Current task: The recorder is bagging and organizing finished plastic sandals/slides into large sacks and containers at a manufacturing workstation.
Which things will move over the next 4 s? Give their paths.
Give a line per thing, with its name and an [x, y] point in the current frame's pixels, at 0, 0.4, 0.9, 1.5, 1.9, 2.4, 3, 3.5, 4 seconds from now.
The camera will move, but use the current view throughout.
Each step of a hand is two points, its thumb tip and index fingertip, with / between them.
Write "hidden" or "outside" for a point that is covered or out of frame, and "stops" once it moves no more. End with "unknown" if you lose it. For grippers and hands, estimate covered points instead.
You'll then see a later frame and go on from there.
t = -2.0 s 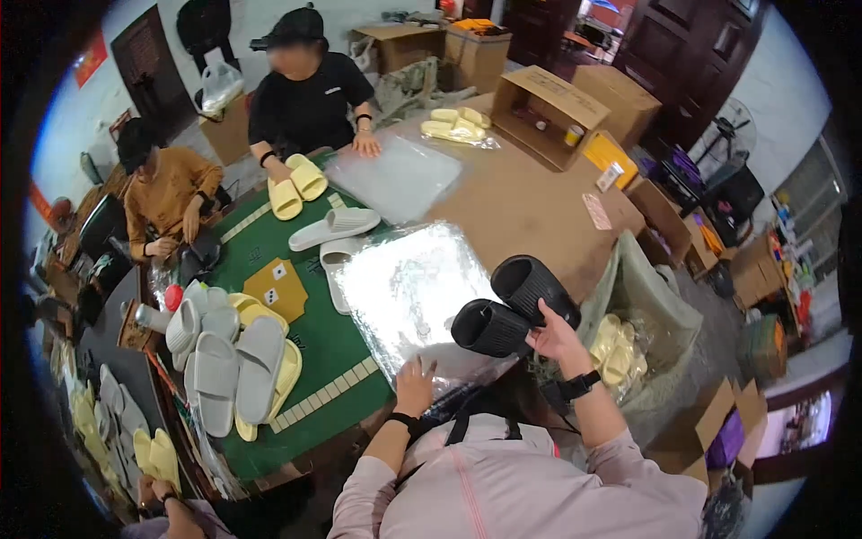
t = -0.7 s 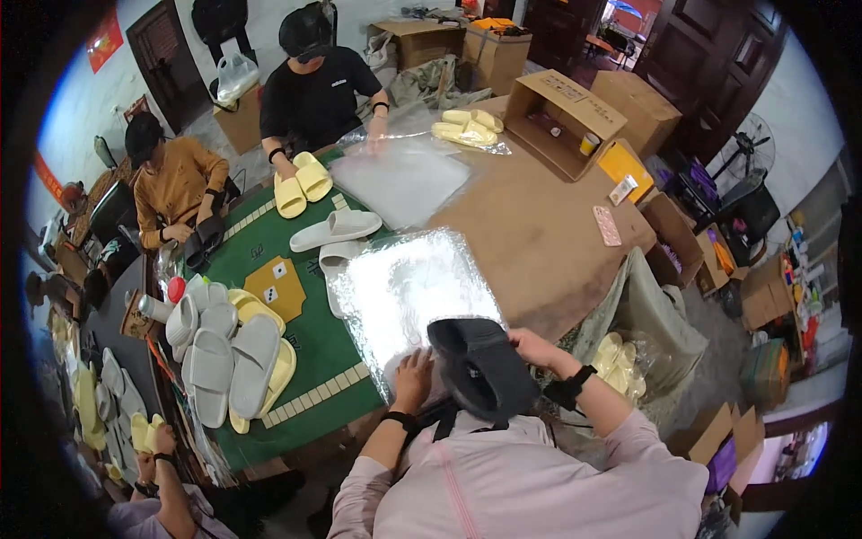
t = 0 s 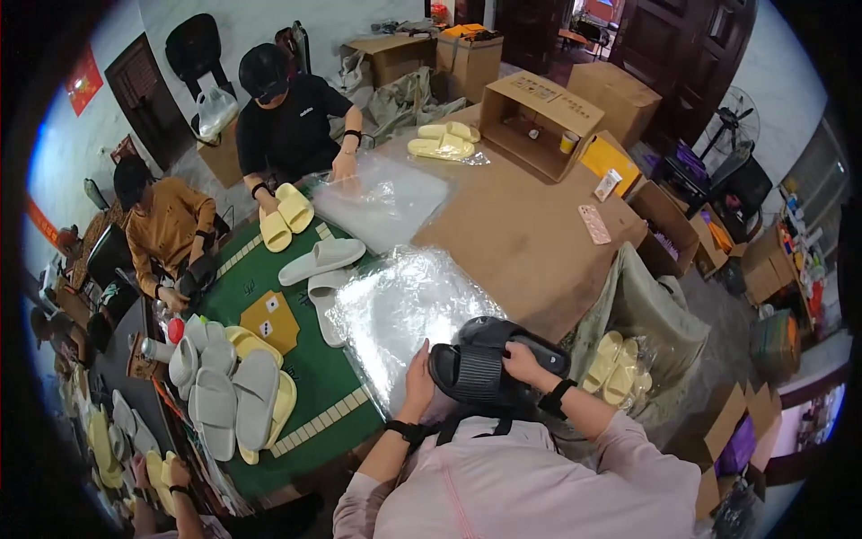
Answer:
pair of black slides: [496, 364] [497, 356] [476, 344] [441, 344] [440, 328] [513, 245] [498, 222] stops
clear plastic bag: [411, 321] [425, 311] [421, 304] [430, 317] [436, 326] [510, 254] [505, 234] stops
stack of clear plastic bags: [415, 330] [415, 330] [415, 330] [415, 330] [415, 330] [429, 331] [436, 321] [422, 335] [419, 337]
left hand: [436, 358]/[433, 339] [445, 363]/[440, 343] [439, 362]/[439, 343] [452, 391]/[462, 371] [488, 423]/[506, 405] [418, 385]/[400, 362] [404, 389]/[363, 391] [396, 391]/[392, 388] [265, 391]/[229, 408]
right hand: [497, 358]/[495, 349] [489, 355]/[500, 353] [470, 346]/[478, 341] [444, 354]/[449, 348] [438, 339]/[448, 336] [520, 239]/[528, 227] [459, 369]/[463, 331] [439, 347]/[442, 346] [395, 400]/[399, 385]

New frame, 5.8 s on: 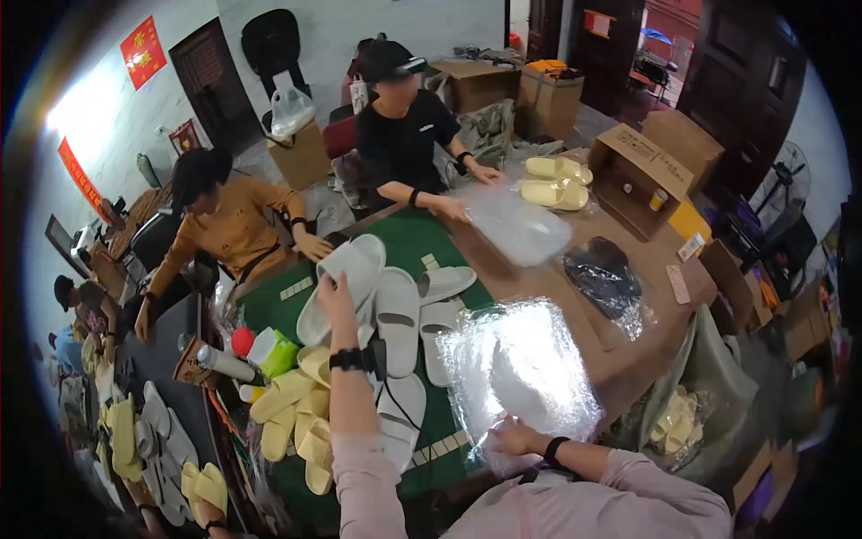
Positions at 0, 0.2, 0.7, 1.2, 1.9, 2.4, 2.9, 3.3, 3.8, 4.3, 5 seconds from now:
gray slide: [400, 420] [400, 420] [400, 420] [400, 420] [442, 430] [448, 414] [454, 398] [458, 387] stops
gray slide: [396, 321] [396, 321] [396, 321] [396, 321] [396, 381] hidden hidden hidden [476, 371] stops
pair of gray slides: [342, 286] [392, 266] stops
pair of yellow slides: hidden hidden [315, 447] [320, 447] [372, 442] [381, 411] [393, 375] [403, 343] [391, 371] stops
pair of yellow slides: hidden hidden [286, 411] [286, 411] [286, 411] [286, 411] [286, 411] [286, 411] [286, 411] [304, 419] [310, 369]
yellow slide: hidden hidden hidden [378, 456] [432, 427] [443, 428] [456, 429] [468, 429] stops
left hand: [341, 281]/[336, 282] [379, 281]/[354, 264] [321, 433]/[293, 433] [348, 429]/[348, 428] [366, 420]/[362, 409] [478, 322]/[483, 305] [516, 353]/[528, 334] [421, 344]/[402, 324] [361, 390]/[340, 386] [347, 438]/[308, 415] [312, 346]/[309, 336]
right hand: [492, 451]/[491, 430] [492, 453]/[489, 432] [495, 453]/[491, 430] [489, 452]/[484, 428] [494, 451]/[490, 426] [473, 447]/[465, 423] [467, 430]/[467, 406] [498, 459]/[483, 432] [498, 462]/[483, 440] [504, 461]/[493, 435] [503, 463]/[495, 436]

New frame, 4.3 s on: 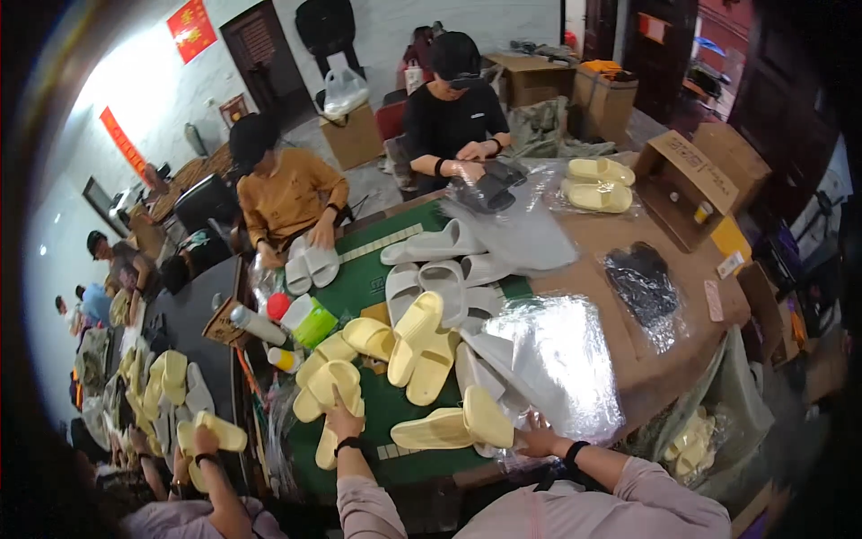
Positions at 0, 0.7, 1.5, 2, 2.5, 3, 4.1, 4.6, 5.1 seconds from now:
pair of yellow slides: [327, 388] [341, 335] [460, 252] stops
pair of yellow slides: [369, 337] [366, 328] [363, 321] [349, 333] [351, 294] [337, 287] [549, 395] [568, 388] [582, 372]
left hand: [366, 413]/[332, 386] [347, 315]/[344, 305] [374, 327]/[360, 321] [351, 319]/[372, 317] [358, 281]/[378, 278] [376, 333]/[386, 317] [514, 416]/[515, 400] [530, 412]/[532, 403] [547, 392]/[538, 380]
right hand: [517, 456]/[511, 429] [515, 458]/[512, 430] [513, 462]/[511, 431] [506, 458]/[501, 433] [501, 450]/[493, 424] [501, 426]/[500, 412] [607, 382]/[582, 396] [591, 422]/[589, 406] [631, 390]/[612, 389]

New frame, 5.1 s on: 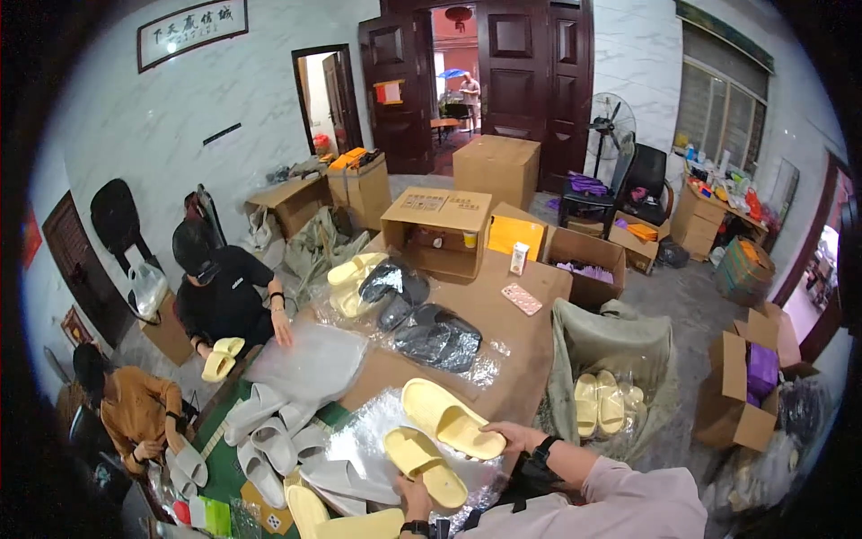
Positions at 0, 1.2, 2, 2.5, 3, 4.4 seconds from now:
pair of yellow slides: [439, 439] [426, 461] [425, 464] [450, 429] [451, 472] [478, 429]
left hand: [421, 473]/[408, 469] [436, 502]/[419, 488] [401, 522]/[377, 511] [447, 504]/[440, 488] [413, 466]/[395, 454] [455, 496]/[448, 485]
right hand: [479, 429]/[466, 439] [450, 499]/[431, 470] [428, 478]/[424, 472] [458, 428]/[452, 427] [457, 475]/[449, 470] [485, 423]/[477, 426]

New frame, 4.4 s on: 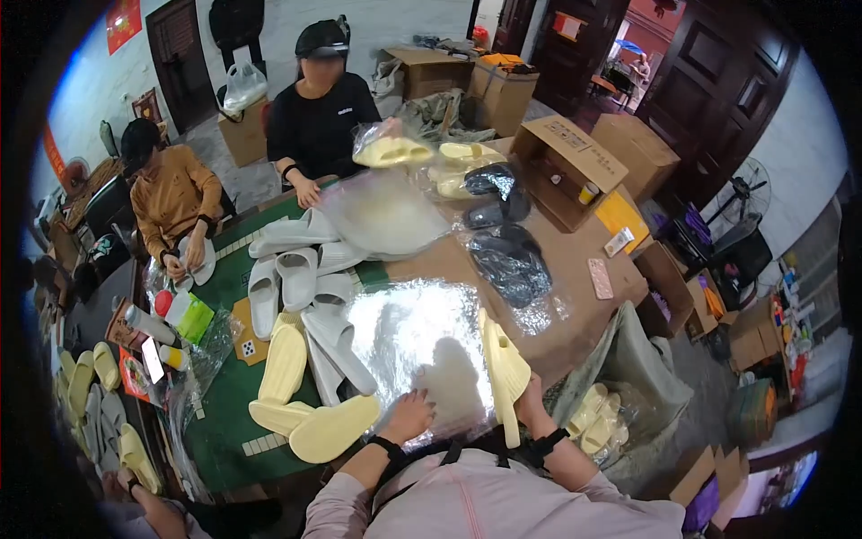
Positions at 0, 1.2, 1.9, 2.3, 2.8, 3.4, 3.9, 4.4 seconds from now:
pair of yellow slides: [502, 371] [515, 376] [493, 408] [480, 379] [445, 329] [409, 360] [418, 360] [456, 349]
clear plastic bag: [420, 357] [427, 365] [423, 361] [417, 351] [435, 346] [424, 355] [433, 359] [474, 354]
left hand: [433, 417]/[433, 402] [388, 373]/[384, 372] [416, 371]/[414, 368] [445, 384]/[448, 376] [475, 396]/[481, 387] [397, 354]/[397, 346] [421, 359]/[421, 351] [460, 390]/[458, 380]
right hand: [512, 370]/[503, 366] [533, 373]/[520, 370] [505, 415]/[492, 406] [484, 388]/[476, 378] [443, 358]/[440, 341] [467, 352]/[461, 328] [499, 339]/[494, 342] [487, 306]/[476, 313]

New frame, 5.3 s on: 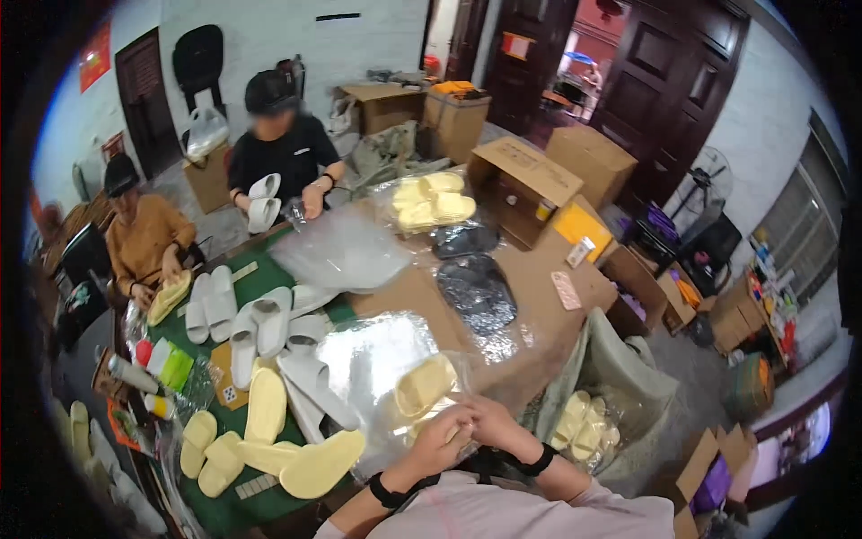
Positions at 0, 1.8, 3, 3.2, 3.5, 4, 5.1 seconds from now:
pair of yellow slides: [430, 398] [485, 272] stops
clear plastic bag: [426, 402] [489, 281] stops
yellow slide: [322, 464] [266, 468] [445, 427] [441, 432] [446, 429] [423, 387] [452, 388]
yellow slide: [269, 457] [242, 472] [378, 364] [389, 351] [381, 365] [386, 396] [441, 397]
left hand: [470, 429]/[472, 424] [294, 476]/[273, 464] [391, 413]/[361, 392] [393, 395]/[367, 375] [400, 396]/[400, 389] [383, 407]/[378, 400] [411, 457]/[411, 437]
right hand: [457, 422]/[450, 402] [411, 412]/[407, 407] [436, 380]/[418, 367] [427, 378]/[411, 381] [434, 377]/[422, 382] [429, 338]/[435, 331] [462, 394]/[456, 392]

